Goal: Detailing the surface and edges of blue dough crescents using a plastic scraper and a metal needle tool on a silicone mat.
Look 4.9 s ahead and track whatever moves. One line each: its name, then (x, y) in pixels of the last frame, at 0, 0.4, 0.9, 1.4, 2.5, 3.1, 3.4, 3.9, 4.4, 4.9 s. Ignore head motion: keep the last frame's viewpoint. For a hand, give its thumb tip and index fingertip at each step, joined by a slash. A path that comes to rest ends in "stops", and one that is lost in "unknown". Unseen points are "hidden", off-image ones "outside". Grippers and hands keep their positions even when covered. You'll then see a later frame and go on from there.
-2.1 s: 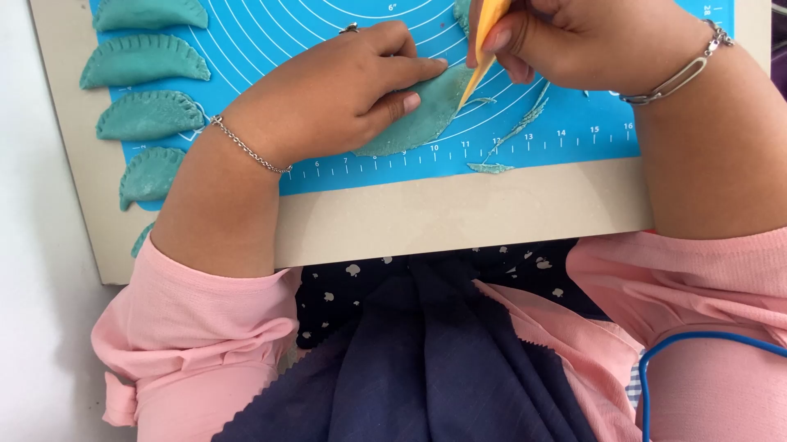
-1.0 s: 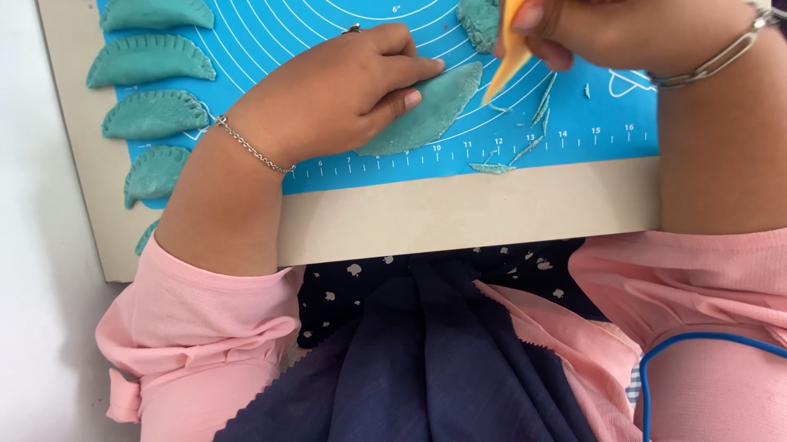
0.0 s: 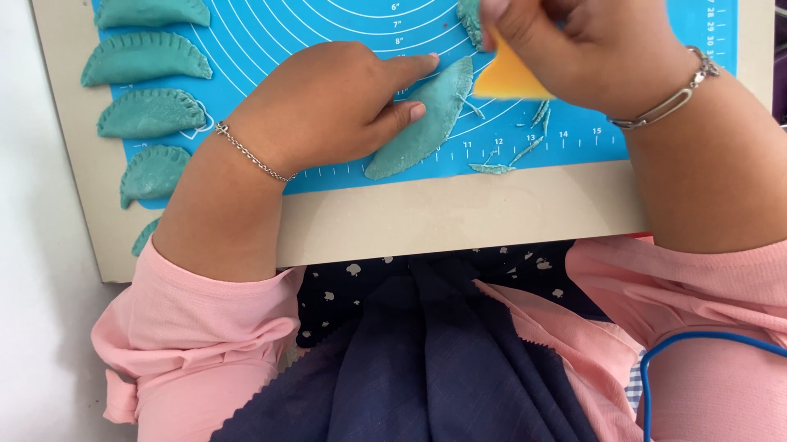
small yellow plastic scraper: (510, 55) (538, 21) outside (784, 161) (553, 199) (719, 167) (620, 163) (614, 189) (697, 158) (622, 179)
blue dough crescent: (425, 122) (430, 127) (432, 170) stops
left hand: (417, 110)/(430, 62) (419, 100)/(429, 68) (455, 78)/(436, 54) (562, 151)/(551, 79) (455, 193)/(443, 181) (515, 239)/(522, 194) (544, 234)/(544, 180) (512, 201)/(495, 143) (525, 196)/(512, 125) (525, 197)/(503, 113)
right hand: (485, 31)/(481, 55) outside/(544, 5) outside/(780, 102) outside (575, 192)/(561, 180) (737, 188)/(716, 156) (589, 187)/(615, 164) (632, 206)/(617, 177) (770, 174)/(734, 164) (664, 193)/(638, 175)

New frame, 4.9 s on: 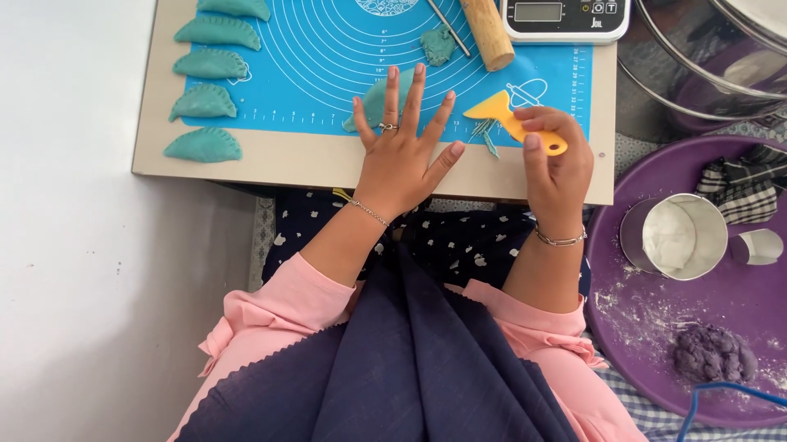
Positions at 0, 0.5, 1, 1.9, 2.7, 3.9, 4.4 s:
small yellow plastic scraper: (515, 124) (548, 117) (538, 112) (530, 116) (534, 118) (564, 190) (539, 160)
left hand: (463, 145)/(456, 91) (466, 148)/(454, 84) (469, 153)/(457, 95) (462, 160)/(455, 107) stops
right hand: (535, 130)/(527, 128) (577, 120)/(562, 115) (569, 120)/(555, 114) (553, 124)/(544, 118) (553, 125)/(544, 117) (607, 176)/(580, 192) (554, 161)/(546, 171)

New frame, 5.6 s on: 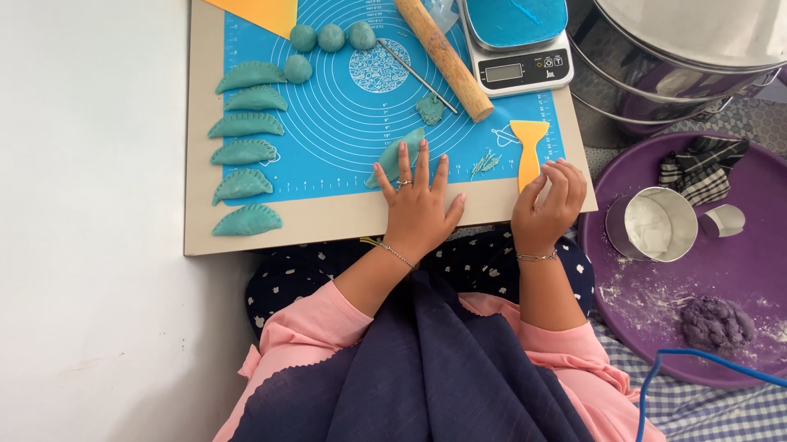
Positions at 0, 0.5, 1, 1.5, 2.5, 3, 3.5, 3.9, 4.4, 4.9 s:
thin blue dough trimmings: (486, 163) (483, 167) (480, 171) (478, 174) (437, 103) hidden hidden hidden hidden hidden
left hand: (463, 196)/(444, 158) (461, 196)/(444, 159) (460, 197)/(446, 159) (461, 196)/(445, 160) (377, 188)/(358, 160) (376, 187)/(357, 162) (377, 185)/(358, 162) (376, 187)/(358, 163) (377, 187)/(358, 164) (404, 165)/(387, 149)
right hand: (543, 174)/(539, 166) (467, 173)/(477, 154) (476, 186)/(475, 177) (487, 190)/(474, 177) (449, 99)/(437, 104) (466, 104)/(446, 88) (449, 129)/(421, 100) (454, 104)/(437, 84) (443, 116)/(424, 95) (419, 144)/(411, 132)

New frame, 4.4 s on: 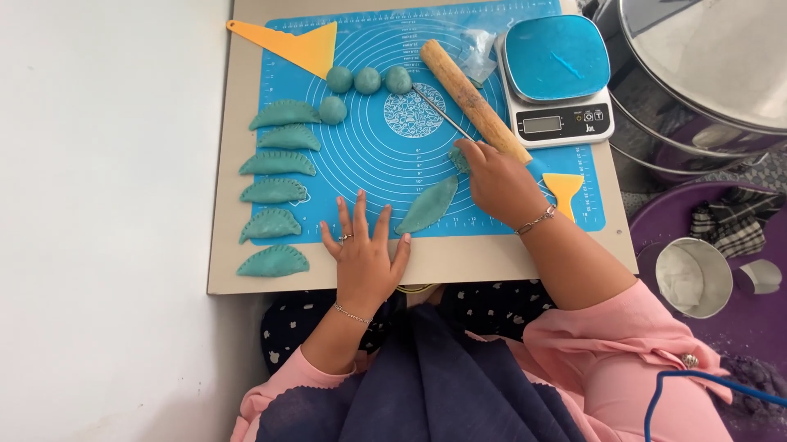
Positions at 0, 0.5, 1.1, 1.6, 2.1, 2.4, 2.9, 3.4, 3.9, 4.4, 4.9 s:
small yellow plastic scraper: (564, 203) (564, 203) (564, 203) (564, 203) (564, 203) (564, 203) (554, 210) (580, 212) (501, 121) (471, 150) (465, 149)
blue dough crescent: (428, 206) (434, 199) (428, 203) (399, 206) (399, 206) (397, 205) (397, 205) (405, 202) (410, 176) (407, 188) (415, 184)
left hand: (407, 236)/(388, 210) (434, 213)/(417, 195) (419, 211)/(411, 185) (384, 225)/(377, 209) (374, 227)/(378, 207) (374, 227)/(376, 206) (381, 225)/(377, 202) (401, 212)/(387, 200) (404, 164)/(396, 161) (416, 150)/(409, 159) (419, 158)/(407, 168)
right hand: (477, 166)/(459, 144) (451, 192)/(443, 180) (439, 197)/(434, 181) (449, 171)/(444, 162) (488, 142)/(494, 134) (571, 110)/(568, 111) (551, 228)/(577, 229) (583, 228)/(596, 228) (500, 121)/(521, 111) (468, 141)/(466, 143) (462, 140)/(459, 131)

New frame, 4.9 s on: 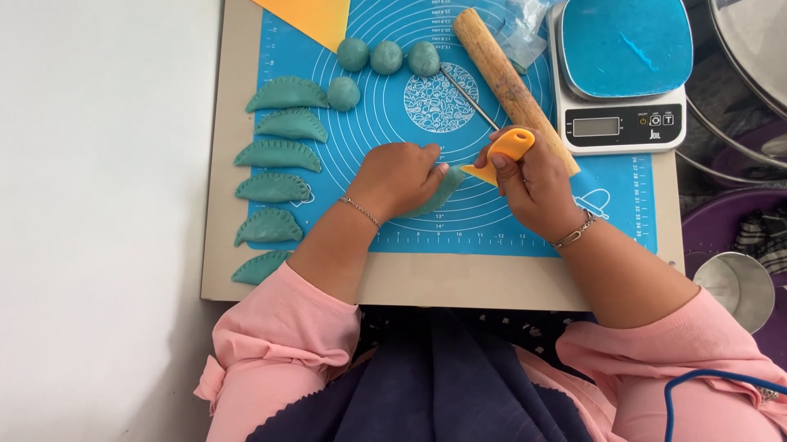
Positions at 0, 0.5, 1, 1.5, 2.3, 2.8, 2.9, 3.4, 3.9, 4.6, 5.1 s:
small yellow plastic scraper: (499, 160) (494, 160) (509, 156) (489, 165) (486, 170) (489, 170) (487, 170) (487, 176) (467, 182) stops
left hand: (444, 164)/(428, 172) (441, 168)/(425, 177) (435, 163)/(424, 179) (430, 166)/(424, 178) (435, 166)/(424, 180) (433, 164)/(423, 179) (432, 163)/(422, 179) (432, 166)/(416, 182) (429, 171)/(407, 198) (427, 182)/(406, 215) (428, 181)/(407, 214)
right hand: (498, 152)/(496, 139) (494, 150)/(490, 138) (504, 153)/(503, 142) (487, 160)/(484, 150) (482, 169)/(479, 161) (482, 170)/(480, 161) (482, 171)/(479, 163) (480, 175)/(478, 169) (465, 186)/(463, 179) (464, 187)/(463, 178) (459, 192)/(457, 181)

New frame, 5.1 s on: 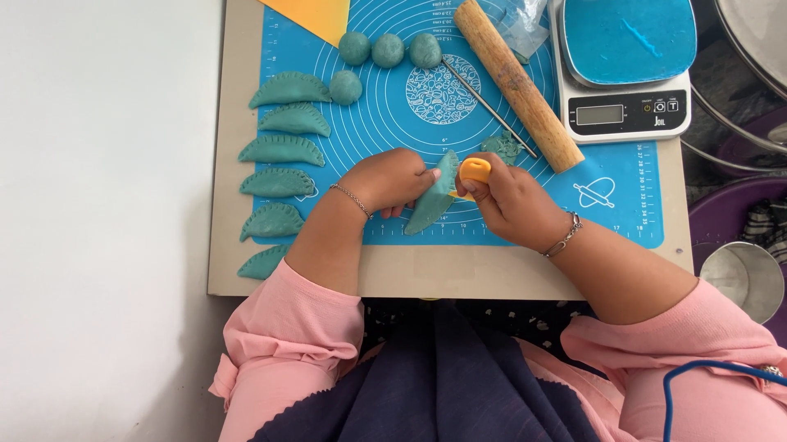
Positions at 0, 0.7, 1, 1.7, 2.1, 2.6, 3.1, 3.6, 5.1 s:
small yellow plastic scraper: (470, 177) (467, 186) (478, 186) (475, 193) (466, 199) (473, 204) (458, 212) (455, 217) (456, 230)
left hand: (433, 174)/(413, 208) (431, 175)/(413, 212) (431, 174)/(415, 212) (429, 189)/(414, 219) (430, 188)/(414, 219) (428, 157)/(409, 183) (438, 164)/(417, 186) stops
right hand: (465, 184)/(462, 173) (465, 192)/(463, 178) (469, 188)/(467, 175) (465, 195)/(458, 179) (459, 202)/(448, 176) (461, 210)/(458, 195) (453, 217)/(448, 205) (450, 227)/(446, 202) (441, 235)/(439, 217)

